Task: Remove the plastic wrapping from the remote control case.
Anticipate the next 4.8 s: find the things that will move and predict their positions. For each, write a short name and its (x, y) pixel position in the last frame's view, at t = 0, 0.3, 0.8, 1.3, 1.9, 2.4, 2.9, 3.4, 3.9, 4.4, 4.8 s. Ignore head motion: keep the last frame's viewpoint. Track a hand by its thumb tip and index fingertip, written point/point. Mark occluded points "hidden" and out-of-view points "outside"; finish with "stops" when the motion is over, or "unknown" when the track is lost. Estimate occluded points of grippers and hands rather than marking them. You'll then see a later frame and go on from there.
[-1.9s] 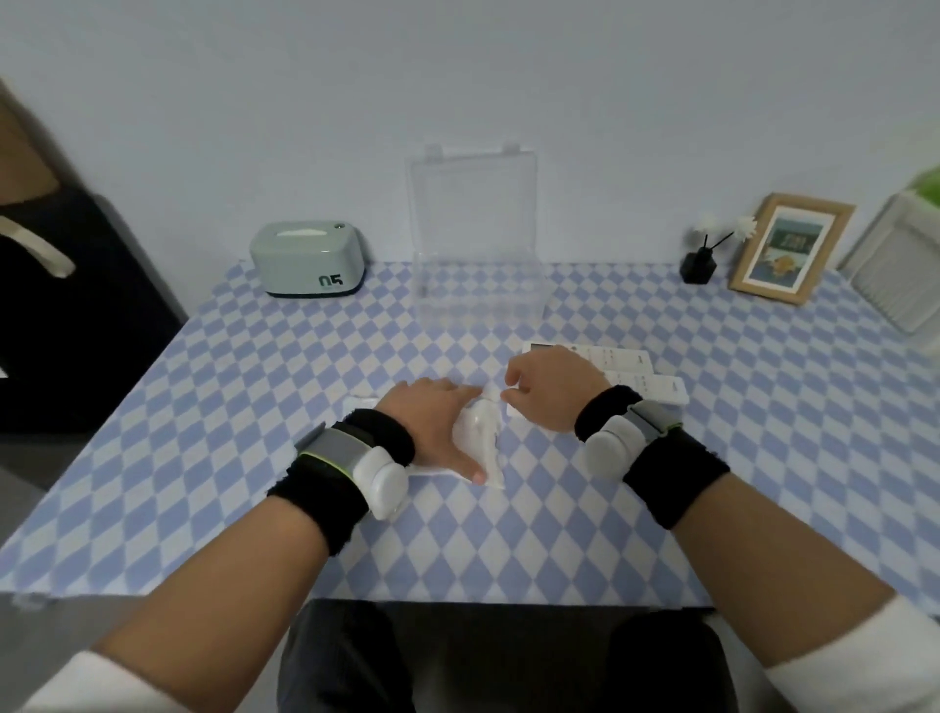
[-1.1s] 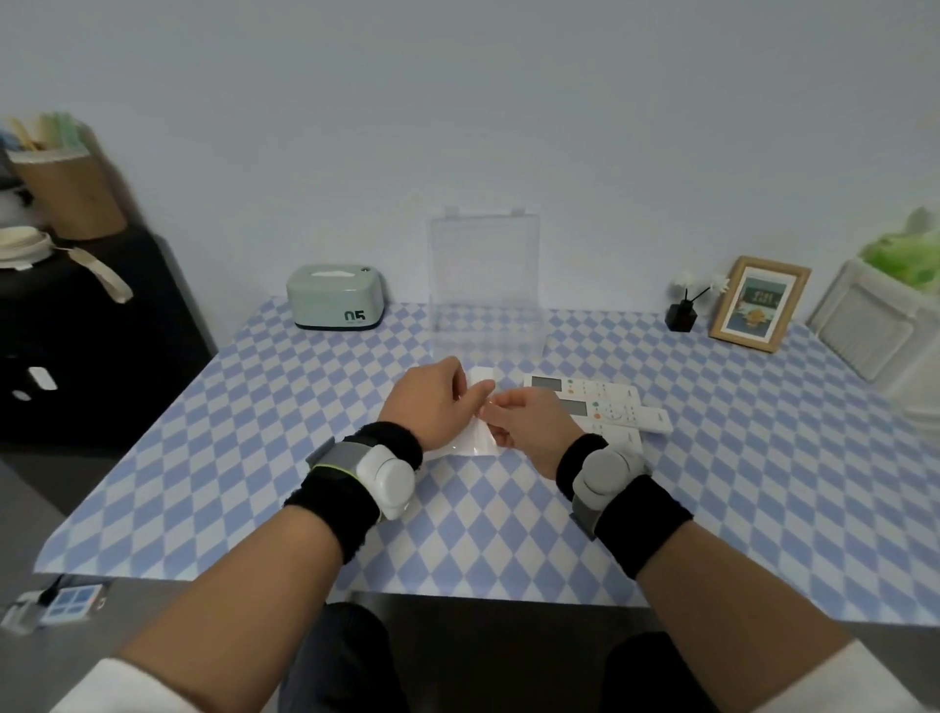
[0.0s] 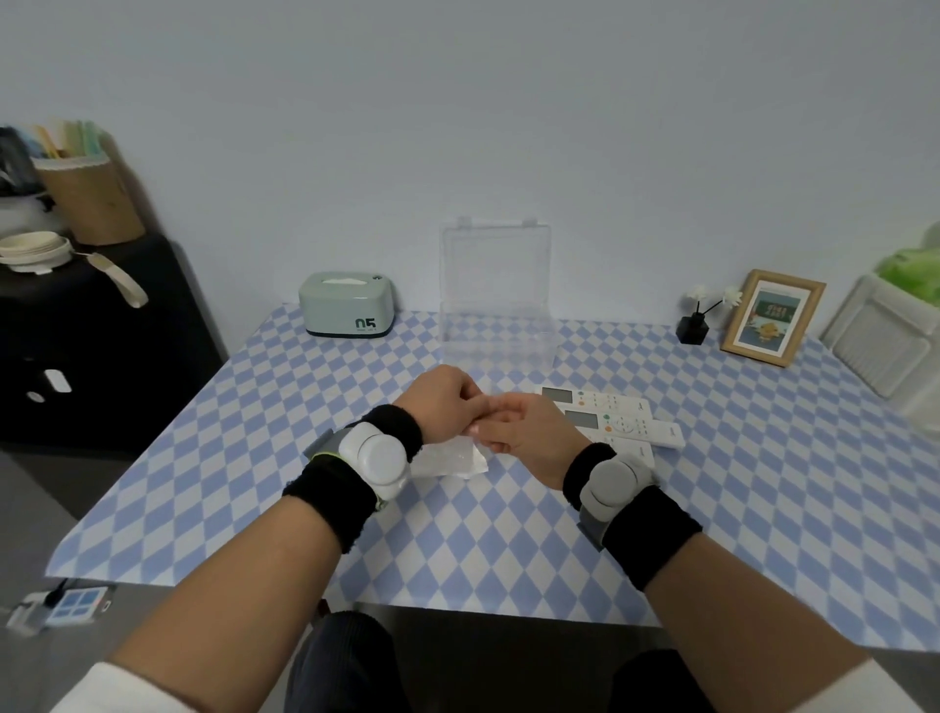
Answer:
clear plastic wrapping bag: (444, 459) (443, 454) (449, 455) (456, 432) (462, 446) (470, 452) (463, 459) (455, 456) (462, 446) (397, 424) (352, 426)
translucent silicone remote case: hidden hidden hidden hidden hidden hidden hidden hidden (496, 428) (489, 408) (482, 400)
translucent silicone remote case: hidden hidden hidden hidden hidden hidden hidden hidden (496, 434) (487, 413) (478, 405)
translucent silicone remote case: hidden hidden hidden hidden hidden hidden hidden hidden (496, 438) (487, 417) (479, 409)
left hand: (489, 397)/(472, 420) (484, 390)/(480, 409) (482, 390)/(459, 404) (466, 379)/(463, 397) (486, 388)/(484, 401) (481, 393)/(469, 403) (478, 409)/(467, 413) (498, 396)/(500, 397) (471, 486)/(486, 383) (374, 446)/(399, 386) (372, 471)/(347, 364)
right hand: (472, 434)/(471, 420) (482, 414)/(496, 413) (480, 434)/(465, 435) (480, 387)/(473, 374) (502, 388)/(498, 405) (513, 397)/(508, 405) (515, 412)/(496, 416) (465, 436)/(448, 447) (495, 437)/(486, 426) (536, 395)/(527, 395) (532, 383)/(520, 377)

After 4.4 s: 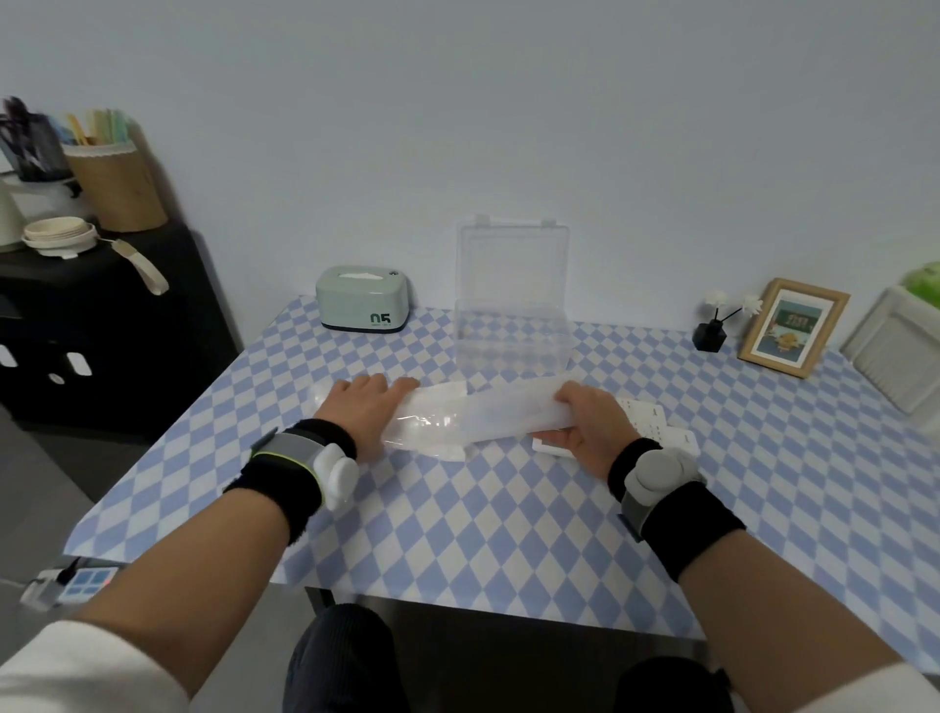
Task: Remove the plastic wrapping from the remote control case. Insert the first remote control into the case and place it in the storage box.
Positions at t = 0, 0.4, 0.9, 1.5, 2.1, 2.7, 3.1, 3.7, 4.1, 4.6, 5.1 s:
clear plastic wrapping bag: (411, 419) (367, 419) (329, 440) stops
white remote control: (555, 444) (555, 444) (555, 444) (555, 444) (588, 452) (610, 408) (559, 422) (555, 411) (560, 405) (554, 401) (570, 402)
translucent silicone remote case: (502, 407) (496, 399) (509, 471) (517, 470) (505, 402) (519, 397) (510, 391) (513, 388) (521, 399) stops
translucent silicone remote case: (502, 412) (485, 404) (511, 484) (539, 470) stops
translucent silicone remote case: (502, 416) (485, 408) (511, 487) (539, 473) stops
left hand: (386, 440)/(413, 382) (383, 466)/(362, 358) (465, 497)/(465, 439) (439, 447)/(429, 445) (480, 394)/(474, 382) (502, 364)/(502, 372) (513, 344)/(524, 355) (516, 368)/(490, 336) (512, 357)/(506, 332) (497, 364)/(499, 335) (503, 350)/(516, 353)
right hand: (550, 396)/(541, 395) (547, 384)/(535, 377) (560, 479)/(573, 486) (601, 471)/(606, 468) (584, 469)/(594, 439) (590, 409)/(603, 399) (537, 433)/(552, 403) (532, 407)/(548, 396) (541, 399)/(543, 387) (540, 388)/(544, 393) (542, 399)/(567, 380)

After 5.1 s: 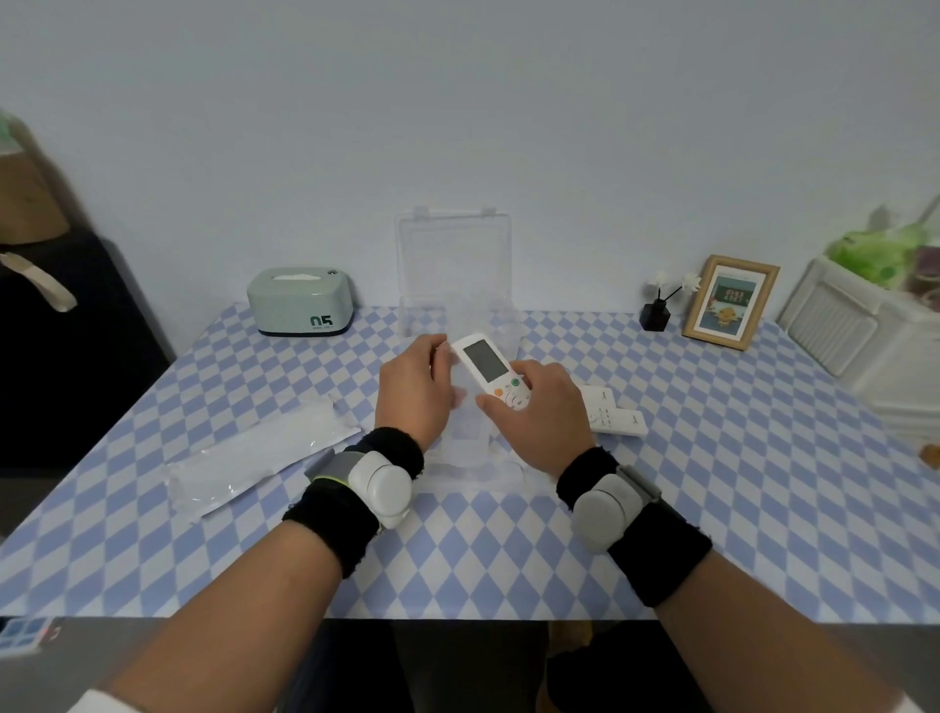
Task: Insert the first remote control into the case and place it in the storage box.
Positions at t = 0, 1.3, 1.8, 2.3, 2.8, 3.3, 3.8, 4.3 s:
white remote control: (511, 394) (496, 388) (501, 388) (479, 404) (479, 409) (445, 386) (401, 372) (399, 376)
translucent silicone remote case: (467, 394) (482, 382) (488, 388) (473, 400) (475, 405) (442, 386) (400, 372) (399, 376)
left hand: (439, 346)/(453, 347) (478, 377)/(499, 392) (480, 402)/(477, 419) (433, 316)/(462, 332) (469, 327)/(494, 369) (436, 325)/(446, 328) (375, 328)/(386, 329) (383, 329)/(391, 333)
right hand: (482, 393)/(508, 372) (473, 389)/(506, 362) (481, 401)/(510, 375) (456, 417)/(491, 391) (448, 409)/(489, 387) (446, 474)/(453, 431) (437, 441)/(445, 458) (437, 429)/(441, 439)

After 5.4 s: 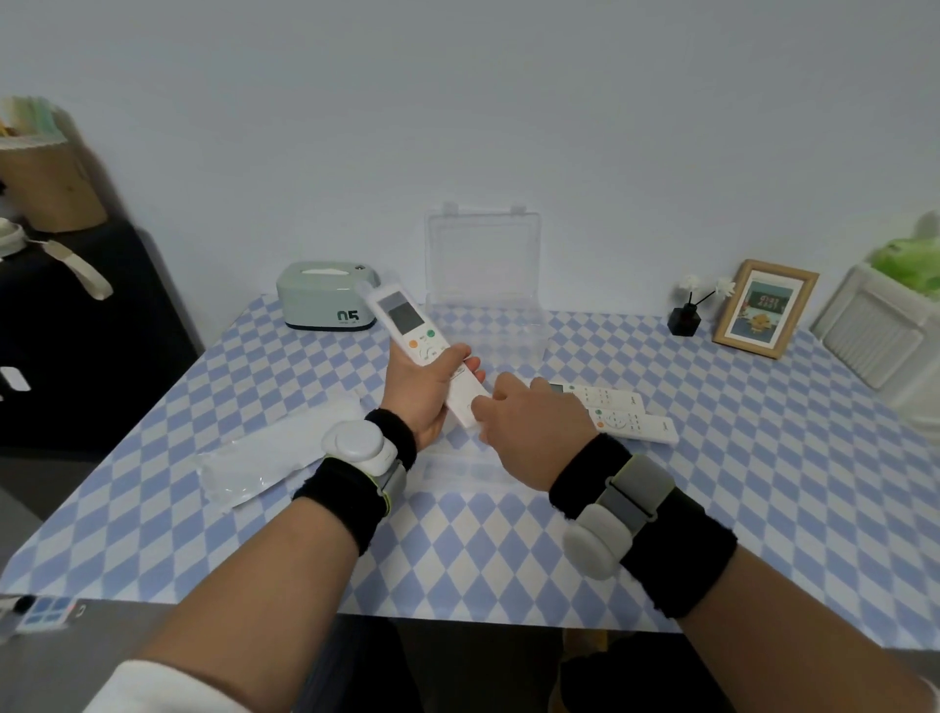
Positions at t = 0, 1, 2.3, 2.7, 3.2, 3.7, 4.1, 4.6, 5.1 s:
white remote control: (433, 357) (405, 356) (438, 367) (457, 374) (461, 377) (466, 374) (464, 378) (472, 366) (470, 366)
translucent silicone remote case: (432, 357) (403, 356) (437, 367) (457, 374) (461, 377) (466, 374) (464, 378) (472, 366) (470, 366)
left hand: (467, 354)/(442, 334) (431, 341)/(424, 337) (405, 330)/(432, 338) (446, 329)/(470, 345) (446, 333)/(466, 348) (451, 329)/(472, 346) (416, 306)/(441, 319) (421, 285)/(468, 307) (418, 300)/(449, 310)
right hand: (488, 422)/(486, 407) (456, 382)/(463, 395) (456, 429)/(467, 424) (477, 391)/(496, 411) (475, 371)/(492, 383) (496, 354)/(493, 380) (472, 409)/(474, 407) (476, 405)/(478, 394) (497, 434)/(498, 431)

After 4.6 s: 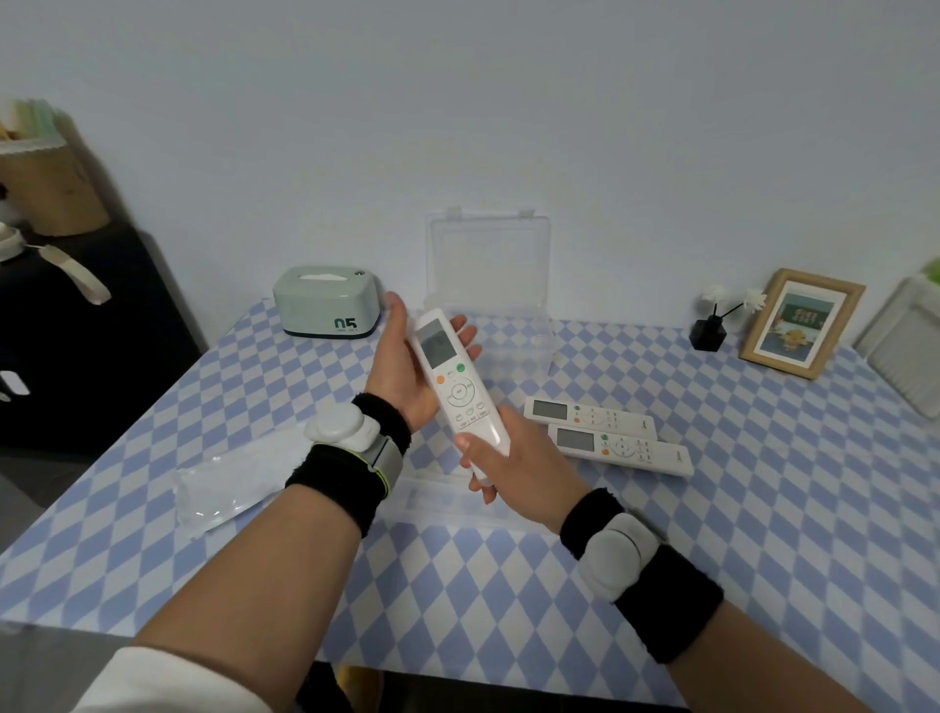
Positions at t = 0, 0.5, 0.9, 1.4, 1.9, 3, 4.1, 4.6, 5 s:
white remote control: (458, 388) (457, 387) (462, 380) (472, 387) (456, 396) (450, 401) (482, 459) (500, 471) (501, 474)
translucent silicone remote case: (458, 388) (457, 387) (462, 380) (472, 387) (456, 396) (450, 401) (479, 462) (497, 473) (500, 477)
translucent silicone remote case: (463, 500) (463, 500) (463, 500) (463, 500) (463, 500) (463, 500) (463, 500) (463, 500) (470, 519)
left hand: (406, 298)/(459, 321) (405, 313)/(439, 324) (401, 320)/(424, 321) (417, 307)/(437, 331) (402, 323)/(416, 331) (390, 325)/(414, 332) (409, 370)/(417, 373) (436, 397)/(444, 404) (442, 412)/(446, 421)
right hand: (458, 434)/(465, 420) (480, 468)/(485, 461) (482, 444)/(502, 411) (475, 436)/(515, 406) (498, 434)/(506, 437) (497, 397)/(478, 413) (492, 482)/(481, 443) (504, 491)/(502, 451) (477, 527)/(491, 507)

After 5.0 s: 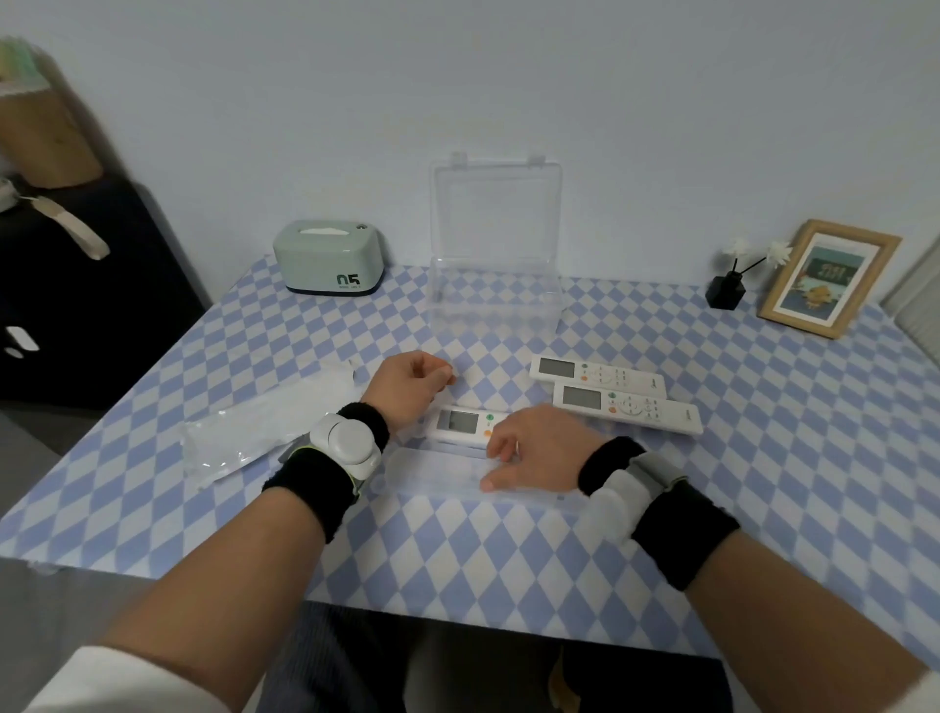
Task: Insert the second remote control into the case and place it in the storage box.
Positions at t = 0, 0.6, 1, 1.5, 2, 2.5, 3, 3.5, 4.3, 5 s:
white remote control: (626, 407) (626, 407) (626, 407) (624, 405) (648, 392) (562, 387) (557, 372) (558, 362) (531, 367) (537, 366)
translucent silicone remote case: (473, 473) (504, 407) (556, 401) (564, 364) (555, 363) (534, 377) (519, 368) (505, 355) (496, 371) (501, 373)
left hand: (446, 368)/(450, 377) (449, 321)/(418, 335) (538, 350)/(532, 380) (544, 346)/(535, 331) (526, 323)/(518, 322) (496, 313)/(507, 339) (475, 309)/(490, 331) (484, 322)/(467, 291) (482, 323)/(470, 295) (487, 336)/(473, 292)
right hand: (479, 481)/(494, 462) (506, 382)/(528, 401) (542, 382)/(556, 398) (615, 404)/(621, 393) (621, 399)/(645, 392) (551, 384)/(557, 391) (530, 377)/(560, 358) (522, 360)/(559, 351) (518, 364)/(526, 369) (528, 362)/(530, 365)

